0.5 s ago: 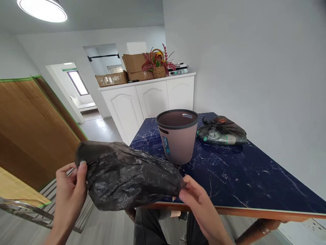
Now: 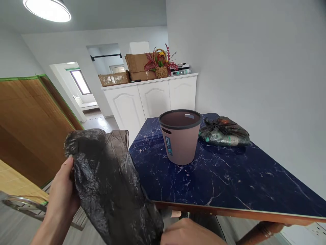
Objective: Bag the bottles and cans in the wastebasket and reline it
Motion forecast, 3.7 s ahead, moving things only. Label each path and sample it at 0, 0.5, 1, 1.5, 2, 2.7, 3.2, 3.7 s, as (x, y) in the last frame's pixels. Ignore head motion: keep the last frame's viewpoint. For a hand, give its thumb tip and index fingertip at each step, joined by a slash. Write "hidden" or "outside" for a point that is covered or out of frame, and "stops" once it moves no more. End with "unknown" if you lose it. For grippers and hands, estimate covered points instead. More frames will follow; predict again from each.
empty black bin liner: (112, 191) (140, 190) (146, 193) (143, 204) (144, 196) (143, 198) (140, 197) (146, 198)
right hand: outside (164, 194)/(160, 183) (161, 202)/(151, 196) (162, 187)/(157, 190) (163, 187)/(159, 186) (148, 203)/(147, 202) (150, 200)/(153, 209) (164, 190)/(163, 193)

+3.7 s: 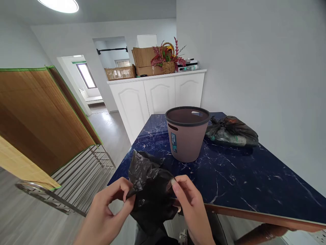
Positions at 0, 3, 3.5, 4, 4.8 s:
empty black bin liner: (151, 191) (185, 126) (189, 120) (184, 125) (183, 135)
left hand: (136, 191)/(126, 205) (148, 109)/(145, 101) (156, 107)/(152, 106) (161, 124)/(158, 124) (165, 162)/(168, 157)
right hand: (170, 185)/(168, 187) (174, 117)/(173, 115) (198, 84)/(191, 87) (197, 104)/(194, 110) (203, 149)/(198, 149)

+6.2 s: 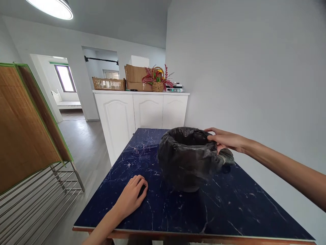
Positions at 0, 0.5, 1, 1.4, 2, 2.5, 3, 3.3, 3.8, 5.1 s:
empty black bin liner: (187, 157) (255, 170) (258, 169) stops
mauve plastic wastebasket: (187, 161) (253, 172) (257, 171) stops
left hand: (147, 187)/(148, 189) (147, 187)/(148, 189) (147, 186)/(148, 188) (145, 187)/(145, 189) (146, 187)/(146, 190) (145, 190)/(145, 193) (145, 188)/(144, 193) (144, 186)/(143, 190) (144, 184)/(143, 188) (154, 159)/(154, 151)
right hand: (207, 142)/(203, 132) (286, 154)/(280, 155) (269, 192)/(267, 184) (191, 192)/(188, 197) (186, 193)/(186, 199) (187, 192)/(188, 197) (187, 191)/(187, 194) (188, 191)/(187, 195) (190, 189)/(189, 195) (183, 156)/(182, 159)

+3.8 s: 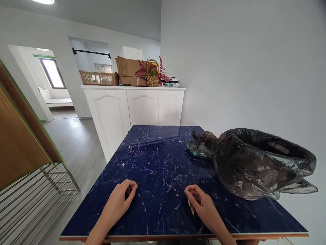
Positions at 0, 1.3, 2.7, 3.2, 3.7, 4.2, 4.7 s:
black bag of bottles and cans: (201, 145) (201, 145) (201, 145) (176, 152) (175, 152) (173, 153) (170, 153)
left hand: (138, 187)/(137, 191) (149, 158)/(149, 150) (150, 157)/(151, 150) (160, 162)/(161, 154) (156, 158)/(158, 157) (152, 154)/(154, 153) (147, 153)/(146, 149)
right hand: (186, 191)/(185, 196) (178, 155)/(178, 158) (175, 163)/(173, 159) (166, 176)/(159, 173) (176, 159)/(172, 150) (172, 162)/(169, 152) (181, 154)/(182, 143)

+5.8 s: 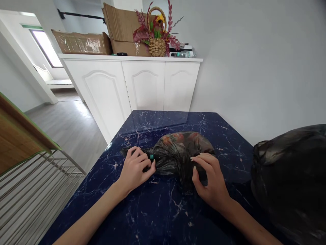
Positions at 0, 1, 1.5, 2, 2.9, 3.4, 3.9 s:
black bag of bottles and cans: (176, 157) (176, 157) (173, 151) (169, 156) stops
clear water bottle with teal cap: hidden hidden (158, 152) (112, 146) (101, 136) (107, 137) (107, 137)
left hand: (154, 161)/(149, 171) (168, 175)/(165, 166) (147, 150)/(147, 147) (85, 129)/(88, 131) (114, 137)/(98, 131) (112, 139)/(92, 131) (151, 160)/(153, 147)
right hand: (194, 169)/(191, 158) (193, 161)/(195, 145) (197, 158)/(199, 145) (195, 158)/(196, 147) (194, 160)/(194, 150) (193, 163)/(193, 150) (184, 175)/(177, 163)

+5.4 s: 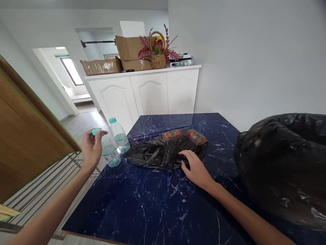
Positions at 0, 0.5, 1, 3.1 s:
black bag of bottles and cans: (170, 150) (170, 150) (171, 148) (171, 161)
left hand: (101, 130)/(100, 131) (105, 129)/(97, 127) (160, 157)/(161, 149) (178, 178)/(174, 159)
right hand: (183, 161)/(178, 155) (183, 161)/(178, 154) (181, 163)/(173, 154) (203, 147)/(199, 143)

